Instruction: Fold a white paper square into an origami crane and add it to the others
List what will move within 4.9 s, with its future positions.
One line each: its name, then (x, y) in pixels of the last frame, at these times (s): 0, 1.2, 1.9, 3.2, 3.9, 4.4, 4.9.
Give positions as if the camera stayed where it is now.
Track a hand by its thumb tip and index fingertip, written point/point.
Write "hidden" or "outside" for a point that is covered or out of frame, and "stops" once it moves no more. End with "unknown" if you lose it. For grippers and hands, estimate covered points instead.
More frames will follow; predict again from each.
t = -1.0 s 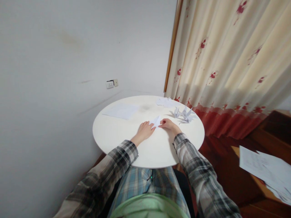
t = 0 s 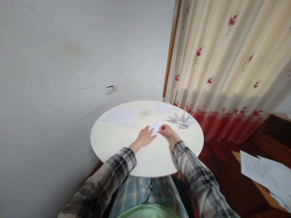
left hand: (156, 135)/(153, 129) (149, 130)/(150, 125) (150, 131)/(151, 126) (150, 132)/(146, 133) (150, 132)/(149, 132) (148, 130)/(148, 130) (147, 129)/(148, 128)

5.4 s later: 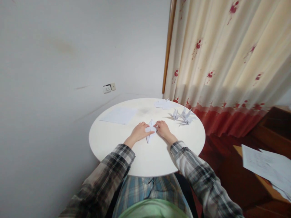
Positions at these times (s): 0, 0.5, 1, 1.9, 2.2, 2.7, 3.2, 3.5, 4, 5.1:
left hand: (153, 133)/(150, 128) (150, 131)/(151, 128) (151, 133)/(152, 128) (148, 128)/(150, 129) stops

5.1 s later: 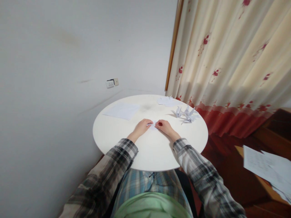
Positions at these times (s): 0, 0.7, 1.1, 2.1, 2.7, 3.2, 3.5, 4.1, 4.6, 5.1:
left hand: (151, 125)/(153, 124) (149, 124)/(148, 125) (149, 124)/(145, 126) (150, 127)/(154, 126) (152, 127)/(154, 126) (149, 126)/(153, 126) (153, 126)/(153, 126) (153, 128)/(156, 126) (155, 130)/(156, 127) (154, 126)/(155, 127)
right hand: (156, 127)/(156, 126) (156, 127)/(154, 126) (156, 127)/(154, 126) (157, 127)/(156, 124) (159, 128)/(156, 125) (161, 124)/(157, 124) (159, 125)/(158, 126) (159, 126)/(157, 126) (158, 127)/(158, 126) (156, 126)/(158, 127)

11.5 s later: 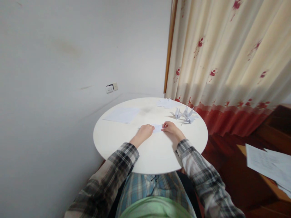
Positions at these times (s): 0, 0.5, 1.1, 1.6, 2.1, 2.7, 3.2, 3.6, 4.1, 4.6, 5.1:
right hand: (162, 130)/(163, 128) (158, 127)/(156, 127) (159, 128)/(157, 128) (159, 130)/(157, 129) (160, 129)/(158, 129) (160, 129)/(158, 129) (159, 129)/(158, 129) (158, 129)/(158, 129) (158, 128)/(157, 129) stops

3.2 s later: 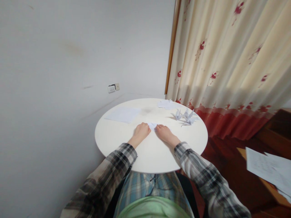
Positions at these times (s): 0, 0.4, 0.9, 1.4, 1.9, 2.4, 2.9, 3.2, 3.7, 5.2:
left hand: (149, 128)/(148, 128) (149, 128)/(148, 129) (150, 130)/(152, 130) (150, 130)/(153, 129) (151, 129)/(154, 126) (152, 130)/(157, 126) (152, 130)/(156, 123) (152, 130)/(155, 123) (154, 131)/(156, 128) (150, 131)/(155, 128)

